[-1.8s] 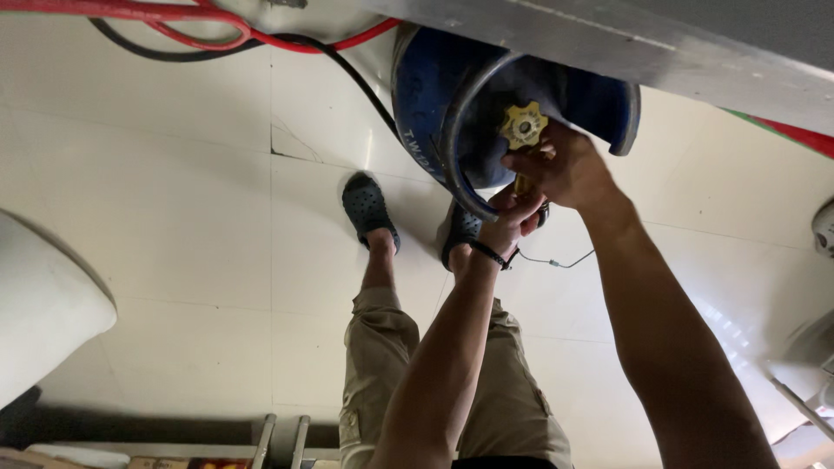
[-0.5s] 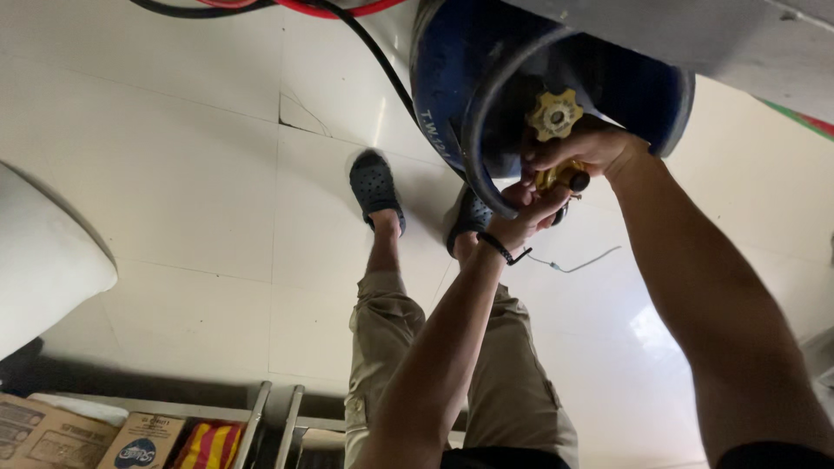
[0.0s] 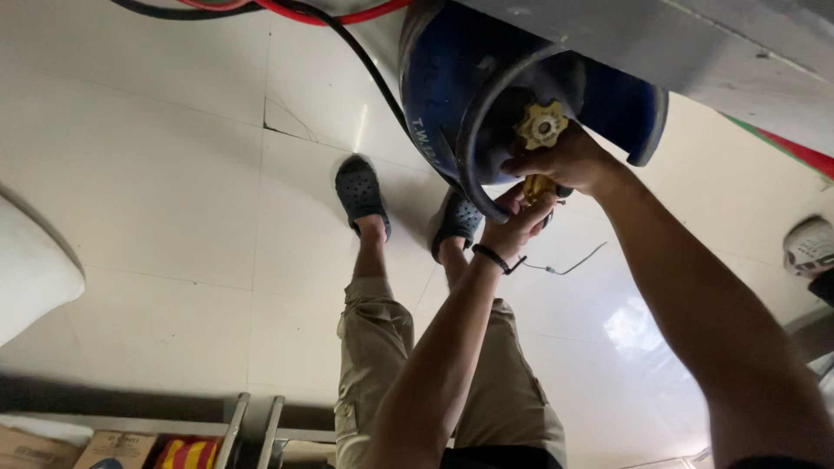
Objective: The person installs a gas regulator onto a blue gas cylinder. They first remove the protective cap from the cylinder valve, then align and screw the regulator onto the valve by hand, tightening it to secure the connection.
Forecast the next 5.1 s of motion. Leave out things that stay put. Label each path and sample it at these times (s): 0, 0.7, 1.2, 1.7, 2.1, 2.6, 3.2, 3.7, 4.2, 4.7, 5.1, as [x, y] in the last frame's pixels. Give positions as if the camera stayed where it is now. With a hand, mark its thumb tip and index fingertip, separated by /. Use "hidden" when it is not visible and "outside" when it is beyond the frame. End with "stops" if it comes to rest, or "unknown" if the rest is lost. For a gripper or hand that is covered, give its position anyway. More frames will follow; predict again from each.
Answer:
gold gas regulator: [541, 188] [533, 183] [541, 178] [532, 191] [539, 191] [539, 179] [560, 216] [560, 216] [504, 199] [478, 170] [487, 172]
gray-blue valve cap with strap: [550, 270] [543, 260] [549, 262] [544, 260] [533, 262] [542, 243] [544, 282] [534, 300] [547, 215] [519, 141] [516, 152]
left hand: [552, 198]/[553, 194] [569, 192]/[555, 195] [572, 189]/[557, 186] [559, 195]/[552, 181] [560, 190]/[547, 166] [561, 180]/[546, 159] [535, 269]/[539, 263] [515, 212]/[452, 184] [461, 126]/[442, 131] [456, 124]/[458, 121] [457, 132]/[473, 120]
right hand: [508, 169]/[510, 144] [506, 167]/[515, 147] [520, 166]/[514, 151] [498, 162]/[509, 144] [516, 163]/[493, 146] [500, 150]/[503, 129] [536, 314]/[547, 281] [535, 306]/[537, 288] [453, 226]/[502, 167] [451, 184]/[469, 146] [454, 184]/[476, 144]

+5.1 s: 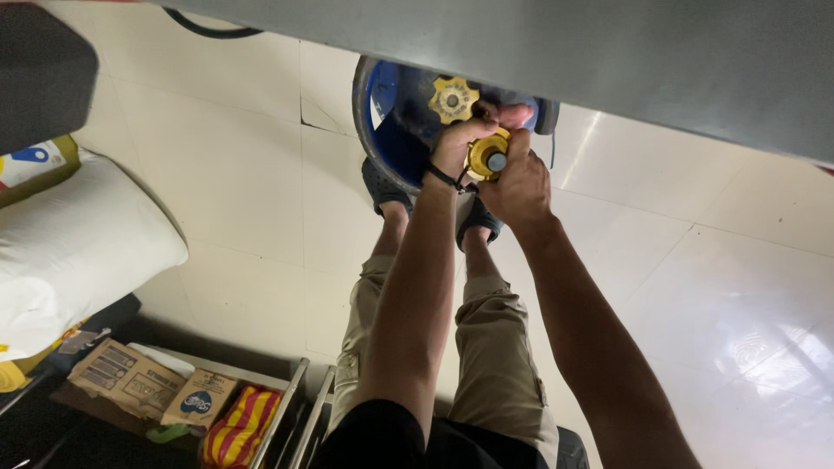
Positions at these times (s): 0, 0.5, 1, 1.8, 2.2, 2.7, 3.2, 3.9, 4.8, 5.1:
blue gas cylinder: [437, 111] [437, 111] [437, 111] [437, 111] [437, 111] [437, 111] [437, 111] [437, 111] [437, 111] [523, 128]
gold gas regulator: [490, 155] [495, 149] [498, 148] [498, 148] [493, 155] [490, 159] [494, 145] [494, 146] [544, 158] [552, 167]
gray-blue valve cap with strap: [553, 146] [552, 147] [556, 147] [557, 150] [560, 152] [555, 153] [557, 154] [560, 153] [577, 147] [586, 142]
left hand: [490, 124]/[506, 114] [503, 117]/[502, 118] [507, 115]/[490, 121] [512, 91]/[481, 120] [499, 114]/[492, 121] [497, 115]/[495, 116] [500, 99]/[477, 126] [492, 114]/[486, 122] [450, 177]/[405, 135] [477, 161]/[449, 109]
right hand: [490, 175]/[512, 137] [489, 172]/[516, 136] [478, 175]/[515, 140] [478, 171]/[514, 142] [483, 172]/[514, 143] [487, 169]/[511, 140] [477, 175]/[507, 141] [473, 163]/[510, 138] [517, 183]/[562, 143] [534, 179]/[573, 144]

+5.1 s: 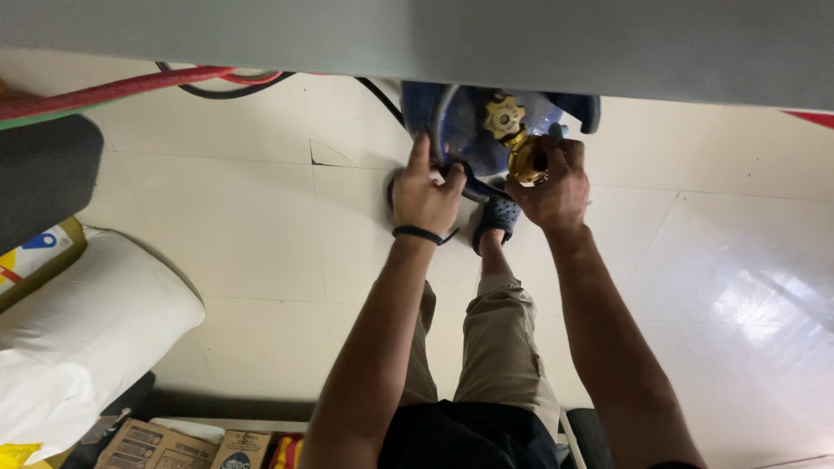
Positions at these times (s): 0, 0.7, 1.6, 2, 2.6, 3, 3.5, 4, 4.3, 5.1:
blue gas cylinder: [485, 124] [436, 129] [432, 126] [432, 120] [419, 112] [439, 97] [475, 130] [536, 186] [541, 209] [567, 169]
gold gas regulator: [528, 159] [510, 161] [498, 151] [493, 153] [476, 173] [476, 173] [476, 173] [476, 173] [476, 173] hidden
gray-blue valve cap with strap: [555, 132] hidden hidden [534, 136] [587, 134] [550, 187] [508, 246] [469, 301] [481, 285] [476, 258]
left hand: [458, 165]/[425, 123] [432, 129]/[426, 126] [420, 120]/[411, 116] [420, 118]/[410, 114] [423, 111]/[411, 110] [419, 109]/[412, 111] [454, 109]/[436, 100] [507, 108]/[489, 99] [496, 107]/[483, 93] unknown
right hand: [515, 174]/[544, 135] [540, 134]/[561, 111] [480, 171]/[528, 143] [476, 168]/[526, 143] [543, 165]/[568, 135] [545, 75]/[559, 59] [543, 172]/[564, 178] [508, 225]/[495, 244] [506, 221]/[499, 236] [506, 170]/[484, 186]

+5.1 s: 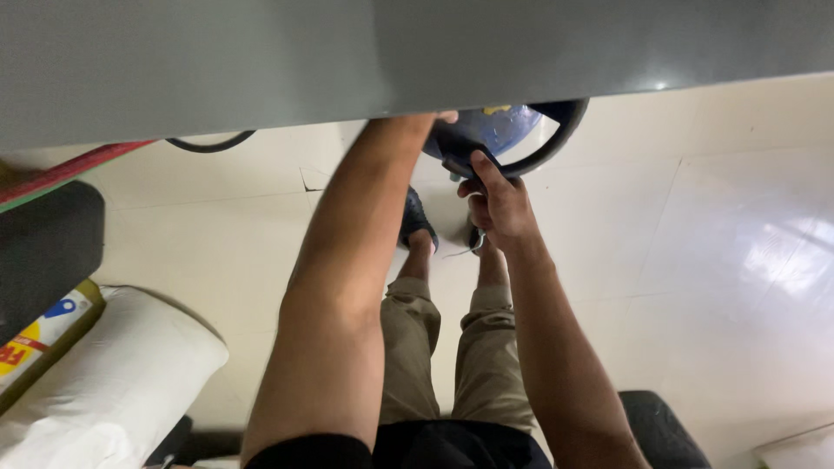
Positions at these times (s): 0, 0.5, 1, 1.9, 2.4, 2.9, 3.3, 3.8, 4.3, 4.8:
blue gas cylinder: [498, 133] hidden hidden hidden hidden hidden hidden hidden [435, 171] [433, 159]
gray-blue valve cap with strap: [469, 248] [458, 249] [462, 259] [446, 273] [444, 289] [439, 279] [440, 282] [446, 283] hidden hidden
right hand: [480, 152]/[465, 173] [474, 242]/[466, 241] [467, 262]/[468, 251] [446, 280]/[450, 268] [445, 287]/[447, 278] [439, 286]/[444, 275] [439, 287]/[444, 275] [443, 287]/[449, 269] [423, 115]/[420, 92] [421, 54]/[423, 40]

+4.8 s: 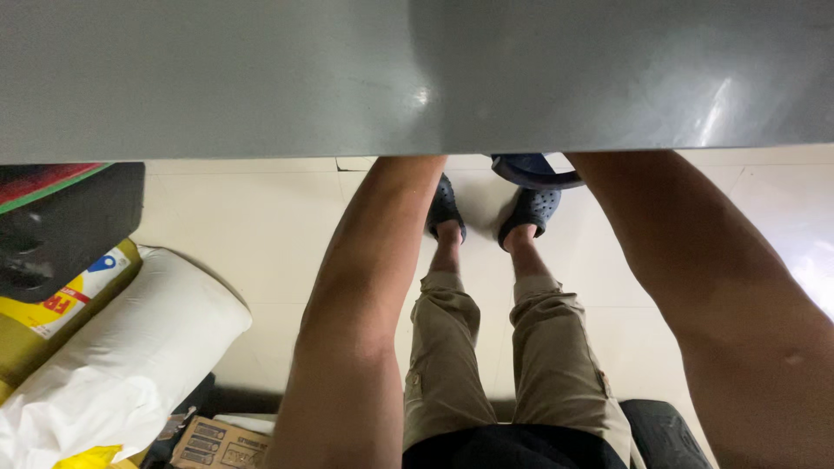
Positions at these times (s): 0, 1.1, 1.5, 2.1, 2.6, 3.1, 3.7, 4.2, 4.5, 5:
blue gas cylinder: [534, 167] [511, 152] [494, 187] [490, 182] [541, 121] [511, 109] stops
gold gas regulator: hidden hidden hidden hidden [467, 103] [454, 86] [454, 86] [456, 77] [463, 82] [468, 81]
gray-blue valve cap with strap: hidden hidden [633, 186] [599, 181] [600, 135] [491, 218] [452, 181] [455, 157] [456, 161] hidden
right hand: [543, 62]/[546, 47] [537, 95]/[546, 85] [514, 170]/[513, 160] [507, 180]/[504, 152] [557, 176]/[557, 153] [474, 250]/[489, 221] [476, 188]/[476, 160] [487, 85]/[500, 32] [499, 97]/[517, 48] [493, 95]/[515, 48]

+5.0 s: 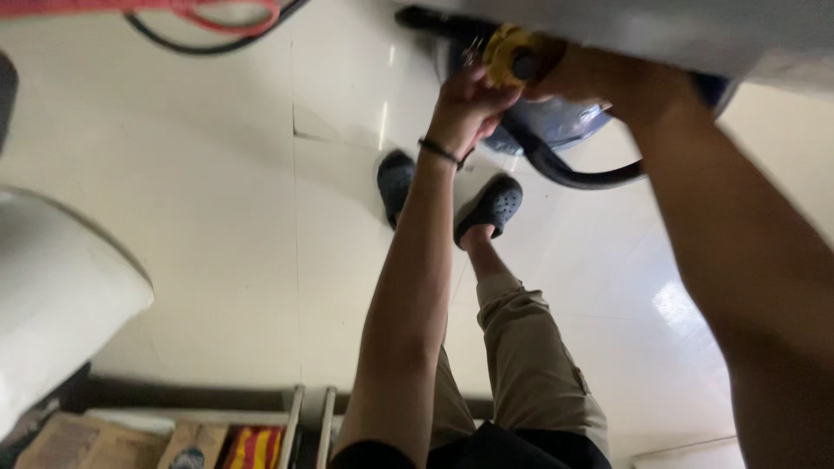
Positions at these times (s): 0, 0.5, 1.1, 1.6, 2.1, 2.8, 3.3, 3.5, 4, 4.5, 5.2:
gold gas regulator: [517, 57] [494, 71] [509, 58] [505, 63] [505, 63] [528, 58] [542, 51] [534, 51] stops
gray-blue valve cap with strap: hidden hidden [503, 143] [508, 145] [503, 143] [504, 155] [496, 148] [440, 227] [355, 350] [377, 328] [386, 324]
yellow star-shaped valve knob: [611, 85] [611, 85] [611, 85] [611, 85] [611, 85] [611, 85] [612, 62] [615, 71] [622, 64] [607, 62] [601, 45]
left hand: [513, 87]/[508, 79] [523, 62]/[511, 74] [523, 73]/[519, 67] [528, 74]/[523, 56] [524, 72]/[516, 73] [514, 66]/[505, 83] [515, 84]/[507, 85] [430, 168]/[424, 164] [359, 305]/[353, 307] [376, 296]/[373, 297] [384, 291]/[383, 292]
right hand: [534, 81]/[564, 37] [533, 65]/[561, 51] [532, 74]/[560, 47] [538, 89]/[560, 60] [542, 96]/[563, 56] [608, 122]/[639, 68] [605, 104]/[648, 66] [615, 114]/[647, 74] [625, 104]/[645, 50] [609, 85]/[636, 52] [600, 73]/outside

